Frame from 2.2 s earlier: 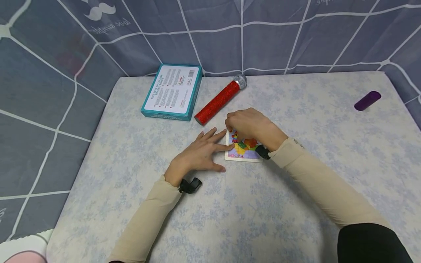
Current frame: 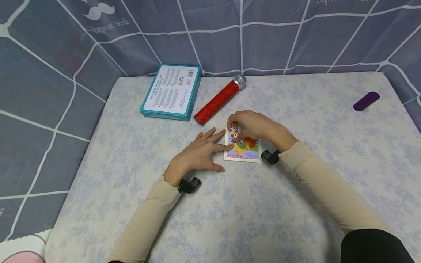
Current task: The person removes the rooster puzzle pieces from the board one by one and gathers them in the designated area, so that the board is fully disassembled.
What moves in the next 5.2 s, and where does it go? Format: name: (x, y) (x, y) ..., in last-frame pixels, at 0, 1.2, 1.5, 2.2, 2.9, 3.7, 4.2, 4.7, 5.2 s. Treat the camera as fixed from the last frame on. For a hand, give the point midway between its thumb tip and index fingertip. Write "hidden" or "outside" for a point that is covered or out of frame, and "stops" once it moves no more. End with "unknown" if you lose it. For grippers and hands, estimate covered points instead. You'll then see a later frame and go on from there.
rooster head puzzle piece: (235, 134) (261, 135) (269, 136) stops
blue sky puzzle piece: hidden (243, 134) (243, 134) (243, 134) (243, 134) (242, 135) (242, 134) (242, 133) (257, 134)
right hand: (231, 135) (256, 127) (264, 128) (266, 130) (252, 128) (238, 137) (238, 138) (238, 133) (254, 133)

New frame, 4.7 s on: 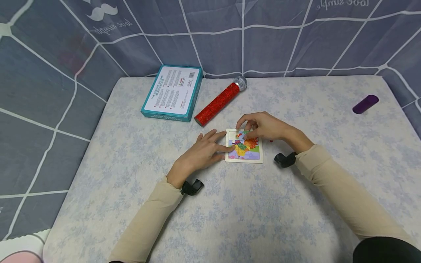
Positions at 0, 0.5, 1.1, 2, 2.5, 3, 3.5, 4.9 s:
blue sky puzzle piece: (242, 134) (257, 135) (284, 135) stops
green and orange tail-tip puzzle piece: (253, 136) (253, 136) (253, 136) (253, 136) (253, 136) (253, 136) (254, 136) (280, 134)
right hand: (239, 134) (254, 134) (282, 132) (281, 132) (274, 128) (252, 136) (252, 137) (278, 128)

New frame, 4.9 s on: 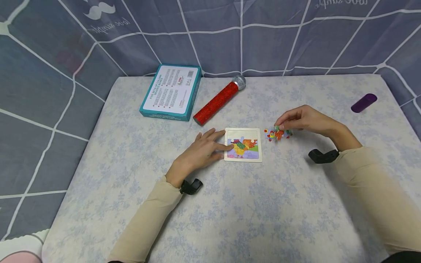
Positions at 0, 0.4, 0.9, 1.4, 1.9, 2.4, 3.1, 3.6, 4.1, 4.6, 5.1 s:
green and orange tail-tip puzzle piece: (279, 133) (300, 135) stops
rooster chest puzzle piece: (234, 143) (234, 143) (234, 143) (234, 143) (234, 143) (233, 144) (233, 144) (233, 145) (238, 143) (273, 145) (271, 148)
right hand: (277, 127) (297, 128) (295, 129) (287, 123) (240, 136) (235, 143) (234, 143) (234, 143) (240, 139) (274, 142) (273, 146)

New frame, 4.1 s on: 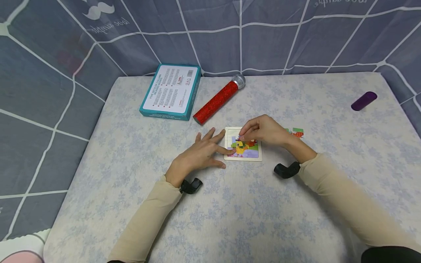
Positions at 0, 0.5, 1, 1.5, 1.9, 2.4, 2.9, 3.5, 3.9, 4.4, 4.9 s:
rooster chest puzzle piece: (237, 142) (273, 144) (271, 147) stops
rooster wing puzzle piece: (245, 145) (245, 145) (245, 145) (245, 145) (242, 145) (242, 144) (242, 144) (249, 144) (276, 147) (287, 149) (286, 150)
right hand: (240, 138) (274, 141) (273, 145) (262, 137) (245, 142) (245, 143) (245, 142) (253, 140) (279, 143) (288, 146) (287, 146)

